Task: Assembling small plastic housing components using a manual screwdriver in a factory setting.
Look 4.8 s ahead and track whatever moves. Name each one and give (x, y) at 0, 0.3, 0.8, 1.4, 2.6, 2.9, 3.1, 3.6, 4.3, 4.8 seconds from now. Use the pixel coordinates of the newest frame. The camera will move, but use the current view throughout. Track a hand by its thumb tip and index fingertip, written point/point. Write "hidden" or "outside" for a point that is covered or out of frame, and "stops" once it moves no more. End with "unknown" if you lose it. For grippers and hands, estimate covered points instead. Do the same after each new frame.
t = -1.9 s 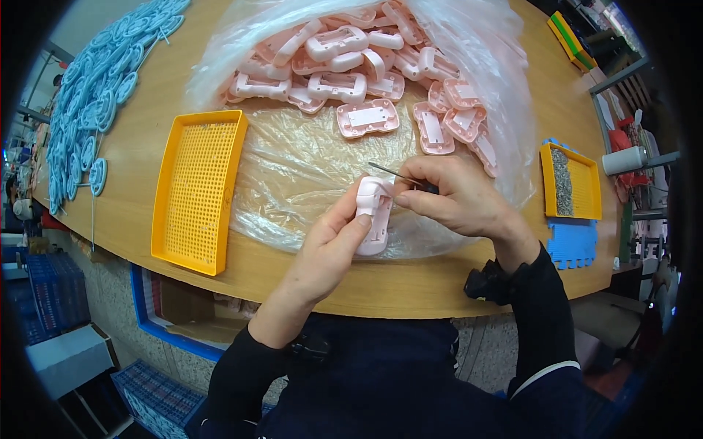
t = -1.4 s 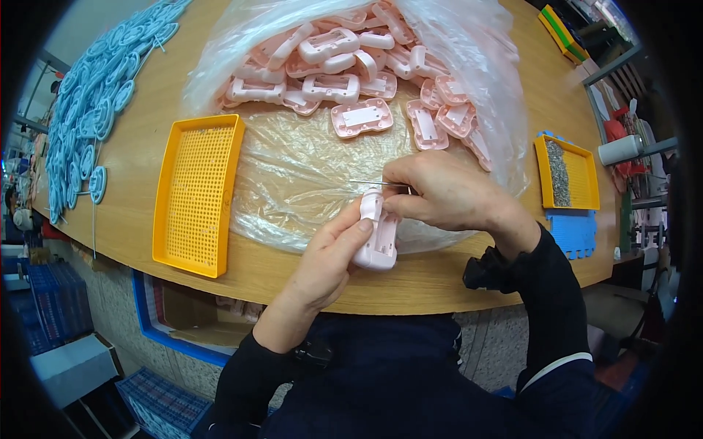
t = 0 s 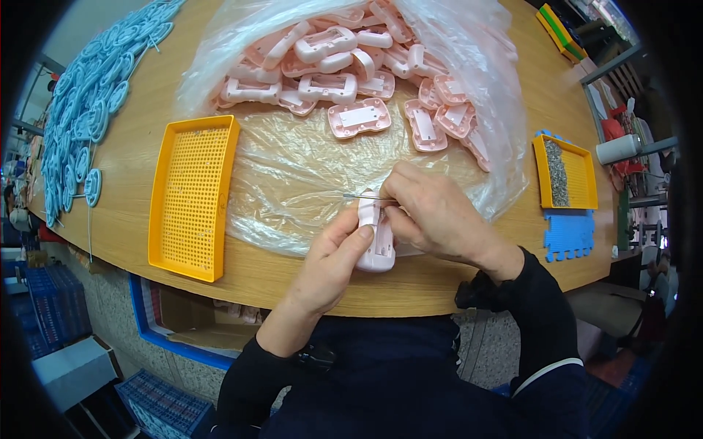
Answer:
small screwdriver: (373, 198) (369, 194) (388, 178) (383, 186) (408, 126) (398, 180) (394, 184) (395, 190) (396, 189) (406, 183)
pink plastic housing: (376, 232) (372, 233) (375, 220) (371, 224) (367, 162) (380, 199) (377, 200) (376, 205) (377, 205) (386, 204)
left hand: (366, 226)/(381, 204) (364, 222)/(382, 201) (364, 223)/(374, 189) (363, 229)/(370, 202) (359, 166)/(369, 126) (370, 189)/(362, 169) (369, 185)/(351, 178) (365, 201)/(354, 188) (360, 193)/(353, 184) (382, 191)/(377, 182)
right hand: (391, 209)/(394, 196) (390, 206)/(391, 194) (385, 203)/(375, 175) (383, 211)/(376, 183) (412, 157)/(401, 125) (396, 207)/(395, 172) (395, 207)/(396, 185) (393, 207)/(390, 188) (393, 206)/(390, 187) (399, 201)/(393, 188)

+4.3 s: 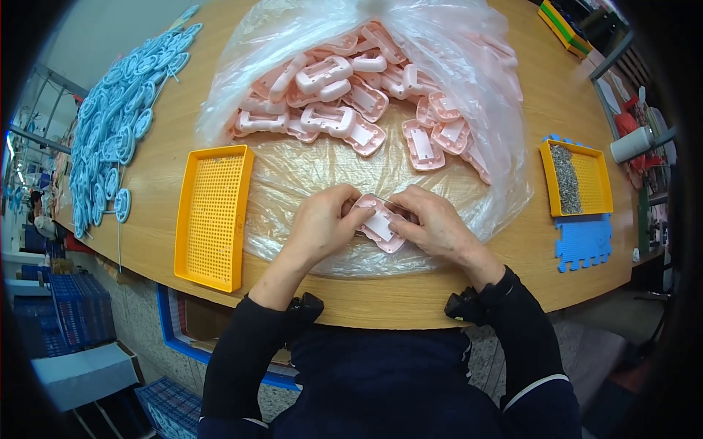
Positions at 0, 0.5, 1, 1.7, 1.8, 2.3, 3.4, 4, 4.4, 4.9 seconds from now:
small screwdriver: (398, 207) (405, 201) (417, 170) (419, 180) (425, 181) (379, 202) (382, 214) (377, 213) (376, 218) (370, 208)
pink plastic housing: (380, 223) (386, 223) (383, 191) (380, 192) (387, 185) (347, 213) (356, 226) (363, 226) (366, 231) (359, 230)
left hand: (364, 212)/(358, 204) (381, 210)/(378, 201) (362, 178)/(369, 172) (360, 180)/(365, 164) (351, 177)/(354, 162) (320, 189)/(353, 175) (341, 199)/(365, 183) (344, 207)/(355, 181) (342, 209)/(358, 189) (335, 208)/(359, 188)
right hand: (395, 224)/(392, 206) (397, 219)/(393, 206) (399, 194)/(391, 181) (395, 197)/(390, 178) (396, 199)/(398, 172) (391, 217)/(379, 188) (396, 224)/(371, 194) (394, 228)/(372, 197) (395, 237)/(376, 205) (407, 232)/(382, 206)

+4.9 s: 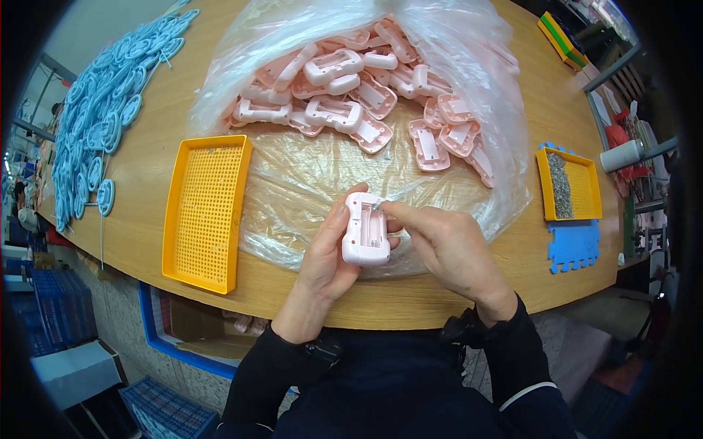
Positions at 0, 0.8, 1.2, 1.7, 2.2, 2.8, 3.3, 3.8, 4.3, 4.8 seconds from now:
small screwdriver: (380, 207) (370, 207) (407, 214) (421, 209) (431, 209) (433, 233) (432, 208) (432, 201) (423, 226) (416, 241)
pink plastic housing: (366, 229) (354, 244) (372, 246) (393, 261) (399, 257) (400, 264) (395, 263) (395, 264) (391, 266) (390, 272)
left hand: (343, 206)/(365, 186) (357, 213)/(358, 202) (378, 204)/(379, 210) (407, 219)/(404, 224) (414, 223)/(409, 226) (407, 211)/(409, 221) (410, 219)/(407, 225) (414, 225)/(409, 231) (380, 247)/(372, 203) (376, 240)/(399, 223)
right hand: (416, 232)/(392, 205) (405, 224)/(374, 197) (423, 224)/(399, 195) (411, 229)/(403, 215) (421, 227)/(417, 218) (426, 229)/(417, 221) (420, 228)/(413, 221) (423, 226)/(421, 223) (415, 239)/(415, 234) (413, 251)/(410, 243)

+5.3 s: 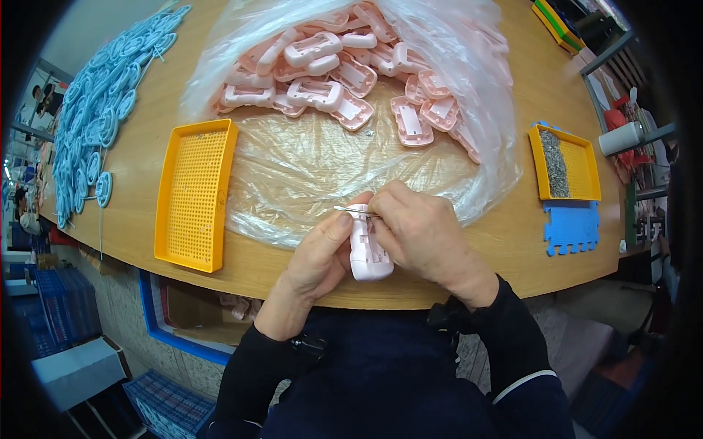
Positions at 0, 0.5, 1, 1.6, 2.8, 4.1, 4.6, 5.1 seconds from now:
small screwdriver: (362, 213) (365, 207) (351, 237) (371, 213) (347, 218) (351, 209) (364, 130) (384, 131)
pink plastic housing: (369, 243) (360, 242) (349, 237) (361, 253) (359, 241) (350, 239) (325, 226) (330, 220)
left hand: (346, 213)/(369, 198) (335, 210)/(367, 198) (321, 206)/(356, 194) (342, 218)/(377, 218) (334, 209)/(362, 198) (342, 228)/(354, 214) (307, 213)/(325, 201) (307, 203)/(329, 196)
right hand: (377, 223)/(375, 210) (372, 218)/(370, 206) (371, 233)/(367, 218) (377, 226)/(374, 213) (366, 228)/(367, 214) (367, 224)/(361, 203) (376, 146)/(372, 129) (378, 144)/(378, 137)

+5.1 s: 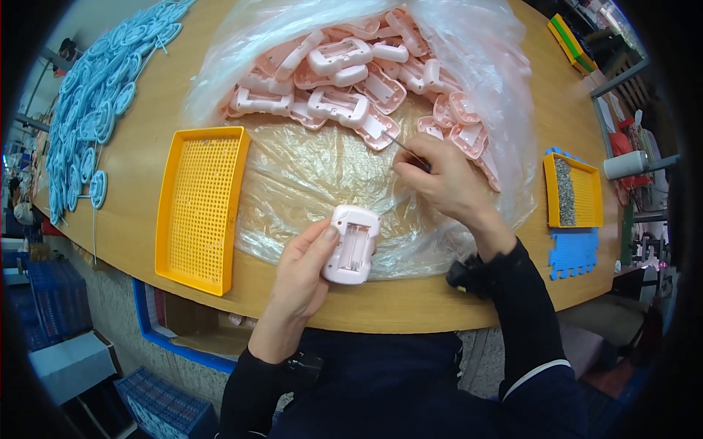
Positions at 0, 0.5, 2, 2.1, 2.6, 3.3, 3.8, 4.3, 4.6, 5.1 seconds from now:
small screwdriver: (410, 153) (416, 219) (413, 245) (412, 249) hidden hidden hidden hidden (375, 94) (371, 117)
pink plastic housing: (351, 245) (376, 261) (387, 268) (386, 273) (260, 338) hidden hidden hidden hidden hidden
pink plastic housing: (429, 128) (429, 128) (429, 128) (429, 128) (420, 137) (386, 142) (364, 131) (349, 135) (295, 145) (309, 152)
left hand: (329, 227)/(350, 218) (360, 241)/(378, 231) (381, 270)/(390, 242) (380, 274)/(389, 243) (261, 338)/(273, 324) (289, 296)/(291, 261) (338, 168)/(314, 117) (275, 178)/(289, 136) (230, 193)/(239, 141) (295, 214)/(275, 169)
right hand: (403, 166)/(403, 158) (404, 239)/(404, 232) (408, 257)/(400, 233) (406, 262)/(397, 238) (433, 170)/(433, 160) (425, 170)/(424, 174) (430, 180)/(424, 170) (390, 142)/(384, 136) (352, 135)/(342, 132) (360, 125)/(321, 116)

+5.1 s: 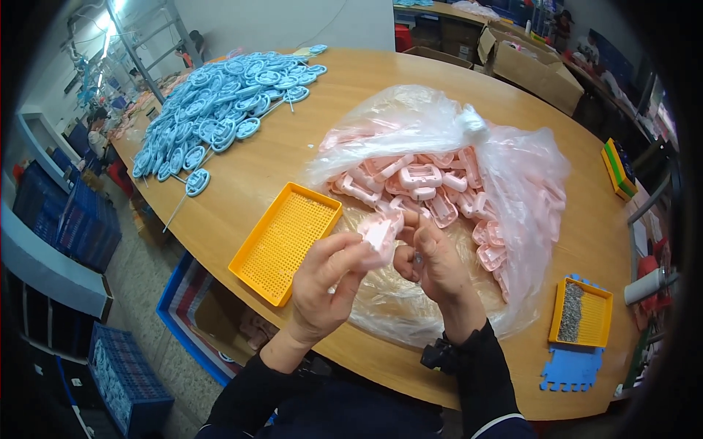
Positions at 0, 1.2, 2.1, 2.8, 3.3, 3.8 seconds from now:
small screwdriver: (418, 228) (459, 297) (469, 299) (468, 301) hidden hidden
pink plastic housing: (378, 238) (427, 308) (431, 303) (429, 302) (427, 299) (445, 280)
left hand: (359, 268)/(361, 239) (407, 304)/(419, 275) (415, 303)/(415, 268) (414, 295)/(420, 275) (411, 287)/(418, 269) (439, 273)/(447, 263)
right hand: (410, 231)/(392, 219) (431, 312)/(431, 293) (454, 302)/(442, 292) (456, 301)/(441, 292) (449, 291)/(441, 282) (476, 279)/(461, 270)

